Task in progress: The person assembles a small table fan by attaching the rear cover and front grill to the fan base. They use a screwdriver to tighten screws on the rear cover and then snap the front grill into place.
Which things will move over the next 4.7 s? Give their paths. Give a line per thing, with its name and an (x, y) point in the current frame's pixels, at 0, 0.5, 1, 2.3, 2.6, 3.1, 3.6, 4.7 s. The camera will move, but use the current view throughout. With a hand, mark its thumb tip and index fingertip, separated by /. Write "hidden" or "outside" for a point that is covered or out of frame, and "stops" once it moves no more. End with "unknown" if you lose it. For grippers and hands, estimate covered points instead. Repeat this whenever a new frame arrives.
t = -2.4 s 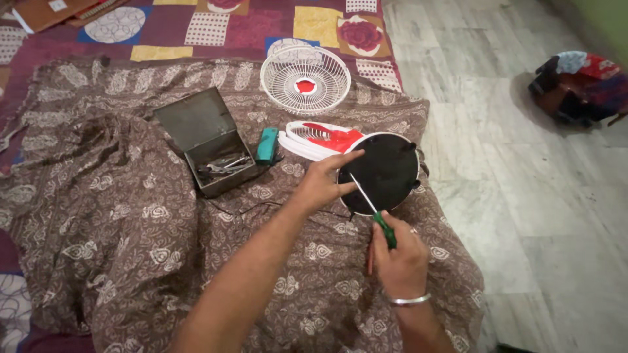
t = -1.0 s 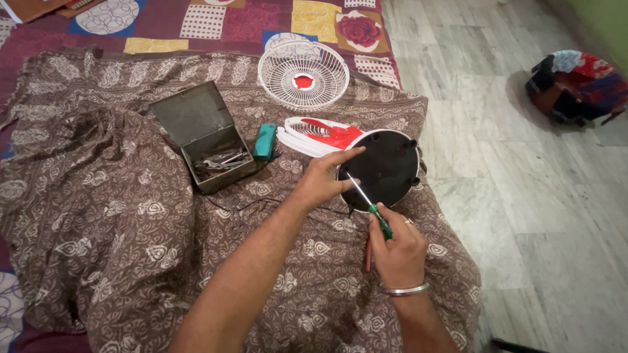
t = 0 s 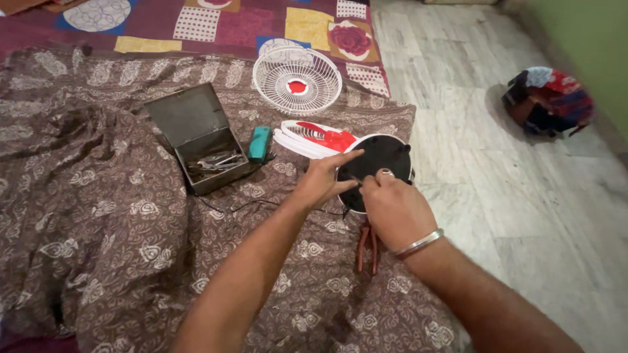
red and white table fan: (346, 160) (344, 159) (342, 160) (340, 158) (341, 158) (339, 158) (339, 160) (316, 178)
green-handled screwdriver: (361, 183) (365, 185) (366, 186) (370, 191) (357, 185) hidden hidden (409, 232)
left hand: (355, 186)/(361, 150) (355, 186)/(360, 149) (354, 187)/(359, 149) (355, 188)/(360, 149) (357, 188)/(362, 149) (355, 188)/(361, 151) (356, 189)/(361, 152) (291, 214)/(280, 177)
right hand: (366, 194)/(372, 192) (368, 195)/(380, 192) (378, 202)/(384, 193) (368, 196)/(377, 189) (371, 205)/(367, 185) (370, 214)/(367, 199) (367, 207)/(368, 200) (399, 235)/(397, 239)

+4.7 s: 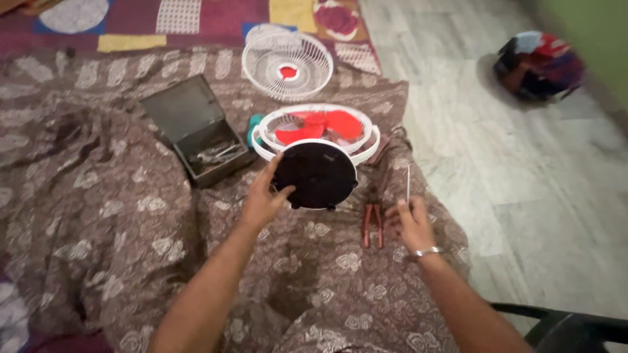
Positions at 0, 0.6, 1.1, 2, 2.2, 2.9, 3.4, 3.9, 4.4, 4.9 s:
red and white table fan: (315, 152) (320, 155) (316, 160) (316, 160) (316, 160) (316, 160) (325, 155) (321, 163) (319, 170) (320, 169)
green-handled screwdriver: (409, 198) (366, 213) (389, 225) (377, 236) (377, 237) (382, 224) (362, 229) (364, 236) (387, 211) hidden
left hand: (294, 189)/(280, 153) (294, 224)/(288, 201) (259, 209)/(253, 199) (295, 288)/(295, 283) (298, 287)/(297, 283) (249, 213)/(232, 198) (303, 220)/(291, 198) (299, 230)/(291, 204) (286, 209)/(277, 208) (251, 148)/(255, 151)
right hand: (400, 201)/(399, 205) (347, 227)/(359, 214) (373, 224)/(376, 224) (366, 232)/(367, 228) (366, 231)/(369, 227) (370, 214)/(374, 217) (357, 205)/(359, 202) (358, 213)/(348, 210) (364, 216)/(370, 225) (384, 162)/(388, 168)

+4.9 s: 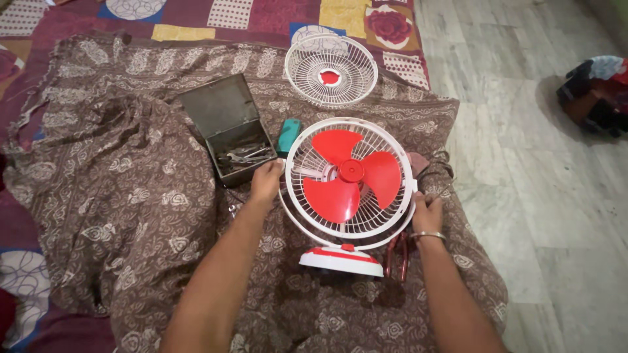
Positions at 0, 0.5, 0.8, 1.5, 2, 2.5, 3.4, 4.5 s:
green-handled screwdriver: hidden hidden hidden hidden hidden (424, 194) (423, 212) (420, 218)
left hand: (279, 161)/(283, 163) (278, 159)/(284, 168) (283, 163)/(286, 163) (278, 161)/(288, 171) (280, 159)/(287, 171) (277, 161)/(285, 176) (296, 201)/(291, 187) (271, 220)/(263, 205)
right hand: (419, 192)/(423, 199) (412, 184)/(419, 191) (401, 189)/(417, 190) (405, 187)/(416, 192) (403, 187)/(412, 194) (405, 184)/(415, 192) (400, 212)/(414, 207) (412, 223)/(409, 210)

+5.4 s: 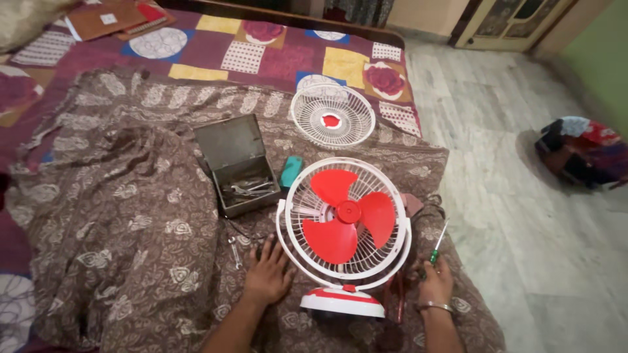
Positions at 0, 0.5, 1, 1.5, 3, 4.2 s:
green-handled screwdriver: (437, 250) (435, 202) (386, 161) (377, 154) hidden (437, 270)
white front fan grill with red center: (333, 116) (333, 116) (333, 116) (333, 116) (398, 140) (440, 214)
left hand: (294, 270)/(287, 244) (294, 288)/(293, 253) (292, 285)/(290, 262) (294, 284)/(293, 256) (290, 291)/(290, 263) (404, 248)/(408, 233)
right hand: (425, 259)/(425, 251) (431, 214)/(436, 203) (393, 169)/(393, 161) (384, 162)/(381, 159) (428, 148)/(427, 160) (423, 264)/(429, 256)

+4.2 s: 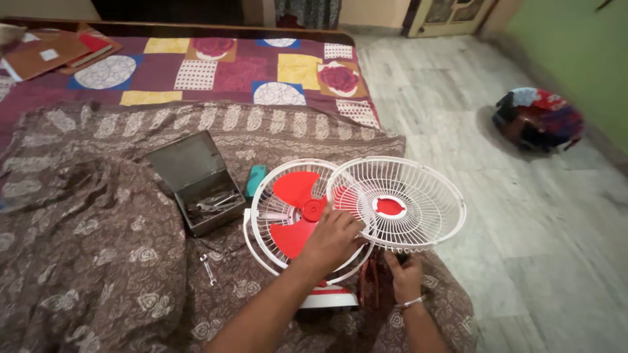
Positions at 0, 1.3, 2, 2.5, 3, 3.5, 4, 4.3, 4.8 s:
green-handled screwdriver: (401, 257) (411, 249) (412, 239) (410, 240) (404, 246) (396, 224) (386, 231) stops
white front fan grill with red center: (394, 203) (289, 135) (330, 213) (325, 216) (320, 213) stops
left hand: (361, 241)/(363, 225) (258, 182)/(255, 173) (270, 226)/(278, 217) (267, 234)/(262, 219) (259, 212)/(255, 205) (262, 196)/(263, 189) (264, 190)/(265, 183) stops
right hand: (387, 254)/(393, 245) (397, 250)/(394, 254) (389, 236)/(398, 241) (382, 242)/(395, 247) (379, 253)/(391, 254) (366, 233)/(378, 214) (359, 234)/(374, 217) stops

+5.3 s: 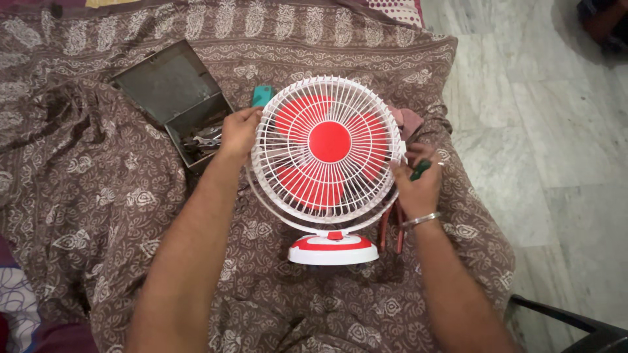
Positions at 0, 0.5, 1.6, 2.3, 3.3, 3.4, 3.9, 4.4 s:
red and white table fan: (327, 173) (327, 173) (329, 168) (333, 189) (331, 173) stops
green-handled screwdriver: (423, 168) (427, 136) (423, 133) (442, 159) (427, 159) (413, 164) (446, 164) (439, 156)
white front fan grill with red center: (329, 146) (330, 144) (328, 143) (332, 171) (326, 153) (326, 152) (336, 160) (317, 139)
left hand: (260, 112)/(264, 110) (260, 112)/(265, 109) (268, 117)/(272, 114) (284, 188)/(250, 129) (284, 156)/(252, 122) (289, 159)/(253, 122) (274, 154)/(240, 132) (234, 159)/(255, 151)
right hand: (393, 165)/(414, 149) (402, 139)/(401, 140) (395, 137)/(412, 136) (397, 186)/(426, 161) (386, 166)/(409, 139) (379, 179)/(404, 149) (399, 169)/(430, 162) (404, 158)/(415, 163)

